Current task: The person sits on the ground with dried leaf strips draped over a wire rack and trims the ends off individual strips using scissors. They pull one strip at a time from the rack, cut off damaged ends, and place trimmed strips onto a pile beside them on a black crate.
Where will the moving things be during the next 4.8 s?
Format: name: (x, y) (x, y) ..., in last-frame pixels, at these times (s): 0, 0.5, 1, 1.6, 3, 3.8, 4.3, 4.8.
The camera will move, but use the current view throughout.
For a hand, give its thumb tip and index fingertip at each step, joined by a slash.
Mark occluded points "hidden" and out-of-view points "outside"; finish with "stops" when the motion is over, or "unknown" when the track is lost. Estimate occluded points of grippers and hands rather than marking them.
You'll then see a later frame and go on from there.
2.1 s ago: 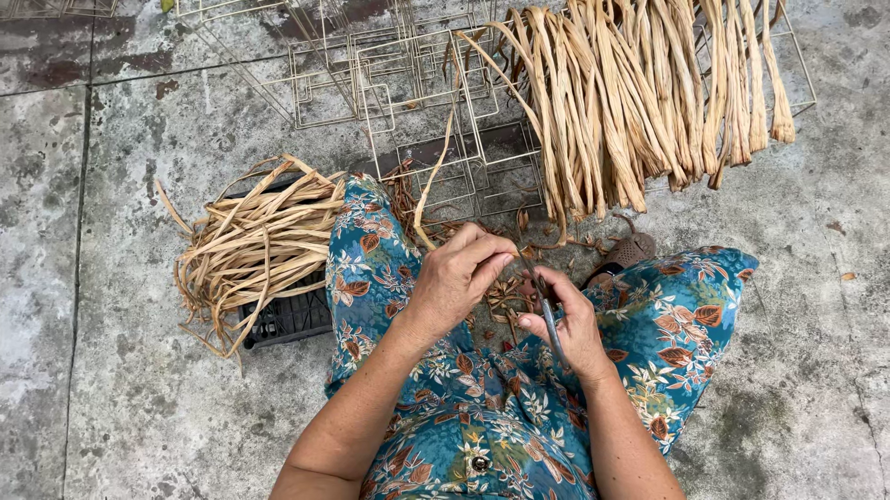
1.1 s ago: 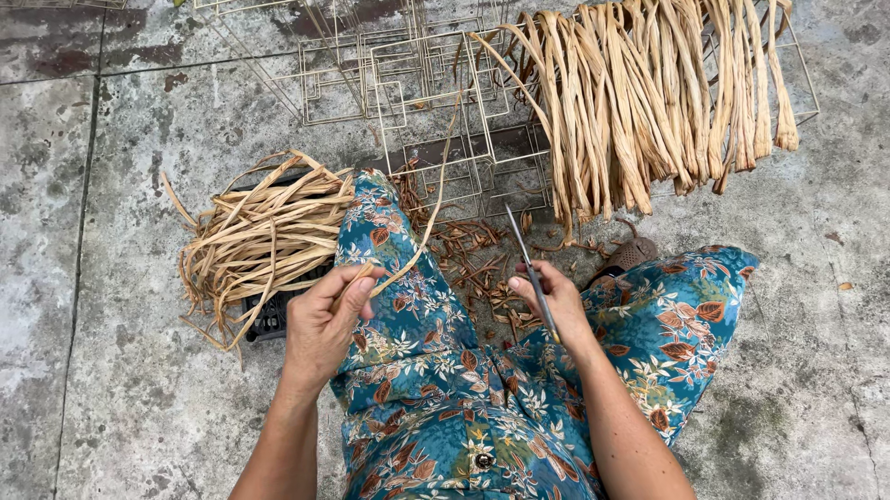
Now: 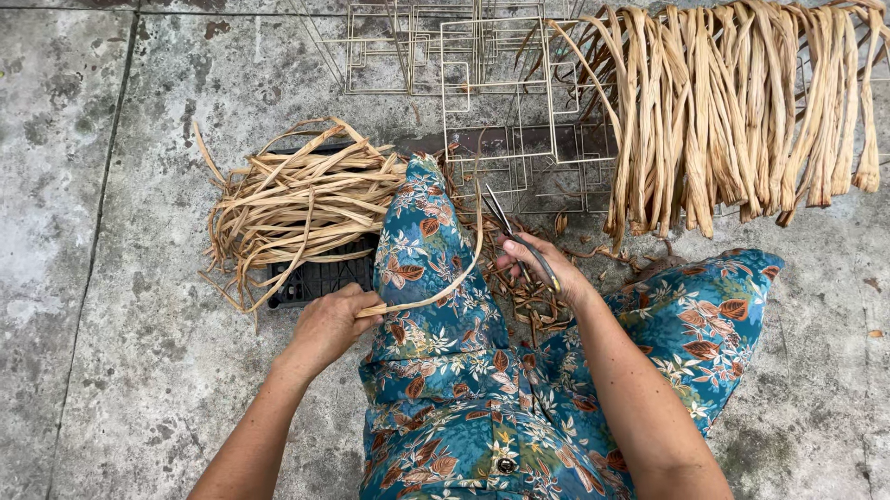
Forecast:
metal scissors: (515, 236) (509, 231) (627, 228) (714, 255) (675, 240) (671, 242) (661, 254) (652, 254)
thin dried leaf strip: (456, 283) (445, 303) (63, 325) hidden hidden hidden hidden hidden
long dried leaf strip: hidden hidden hidden hidden (303, 65) (527, 352) (512, 357) (503, 364)
left hand: (382, 323)/(379, 308) (352, 326)/(357, 317) outside (459, 159)/(458, 139) (132, 213)/(110, 195) (573, 291)/(580, 313) (596, 289)/(592, 274) (597, 279)/(587, 258)
right hand: (507, 242)/(501, 241) (501, 241)/(497, 244) (611, 233)/(601, 227) (719, 250)/(693, 240) (673, 238)/(653, 229) (624, 264)/(642, 227) (602, 270)/(639, 234) (598, 266)/(632, 237)

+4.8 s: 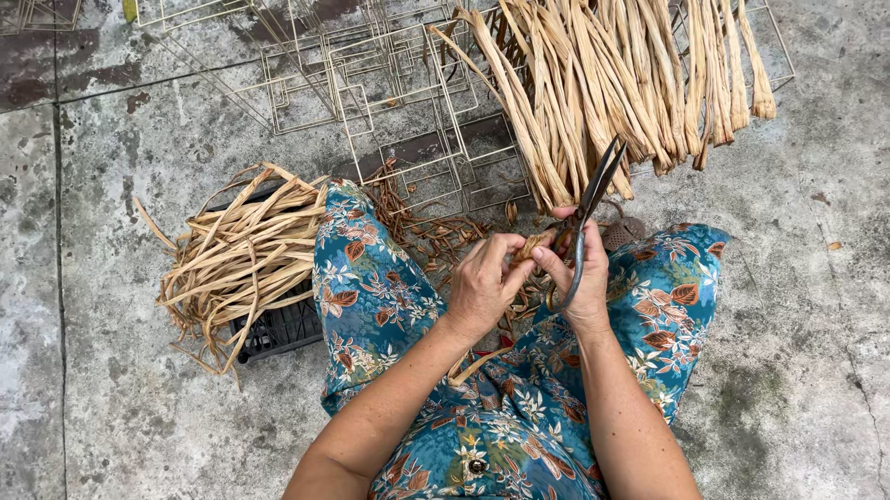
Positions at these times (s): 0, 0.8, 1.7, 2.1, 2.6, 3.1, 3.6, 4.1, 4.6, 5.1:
metal scissors: (578, 226) (515, 254) (498, 271) (490, 250) (449, 318) (522, 251) (508, 260) (519, 247) (527, 249) (535, 249)
long dried leaf strip: (462, 367) (477, 326) (478, 259) (376, 267) (452, 333) (407, 315) (418, 335) (319, 310) outside hidden
left hand: (532, 262)/(517, 245) (492, 223)/(492, 222) (448, 207)/(460, 202) (255, 206)/(271, 203) (455, 237)/(464, 236) (379, 225)/(394, 214) (415, 242)/(428, 233) (272, 226)/(291, 219) outside (295, 220)/(269, 183)
right hand: (532, 250)/(557, 214) (490, 278)/(515, 230) (473, 291)/(479, 251) (500, 276)/(504, 241) (461, 335)/(446, 305) (499, 274)/(508, 244) (490, 283)/(493, 251) (504, 264)/(502, 254) (514, 262)/(509, 255) (521, 258)/(516, 253)

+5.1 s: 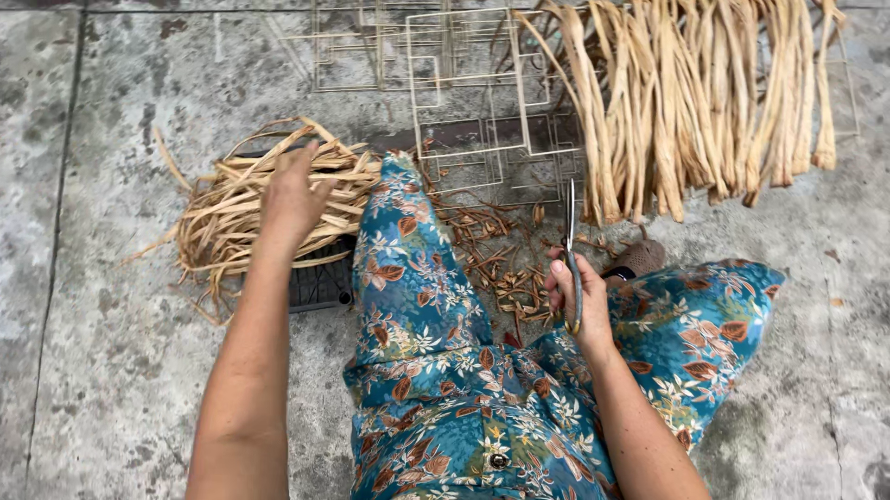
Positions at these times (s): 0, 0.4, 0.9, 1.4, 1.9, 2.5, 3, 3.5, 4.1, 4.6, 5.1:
metal scissors: (570, 256) (621, 247) (623, 244) (614, 235) (599, 236) (624, 240) (626, 250) (610, 256) (600, 255) (607, 249) (589, 257)
dried leaf strip with wide end: (590, 125) (590, 125) (590, 125) (479, 66) (408, 184) (555, 285) (549, 304) (549, 289) (543, 302) stops
left hand: (333, 183)/(313, 139) (552, 214)/(559, 190) (568, 187)/(571, 158) (456, 117)/(455, 102) (445, 233)/(443, 223) (539, 298)/(543, 286) (548, 281)/(542, 279) (553, 281)/(559, 252) (548, 276)/(545, 269) (548, 273)/(541, 252) (545, 281)/(544, 275)
right hand: (555, 262)/(548, 256) (619, 247)/(598, 239) (624, 243)/(600, 232) (617, 238)/(593, 228) (585, 247)/(577, 232) (578, 261)/(593, 231) (571, 266)/(603, 235) (562, 267)/(592, 238) (554, 275)/(574, 243) (559, 269)/(578, 240) (548, 267)/(574, 238)

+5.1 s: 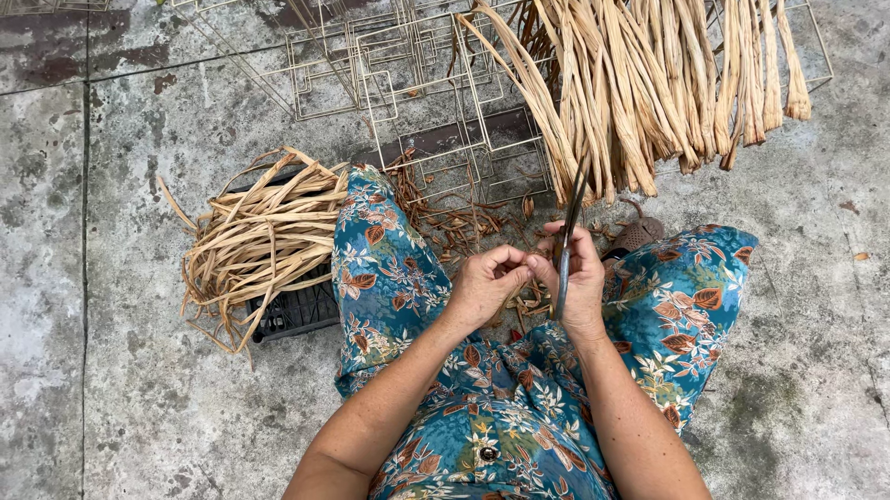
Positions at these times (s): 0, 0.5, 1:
metal scissors: (566, 243) (530, 264) (522, 255)
dried leaf strip with wide end: (523, 294) (490, 271) (488, 272)
left hand: (530, 272)/(529, 266) (488, 220)/(488, 215) (500, 228)/(496, 228)
right hand: (528, 257)/(549, 226) (501, 279)/(515, 236) (501, 284)/(514, 249)

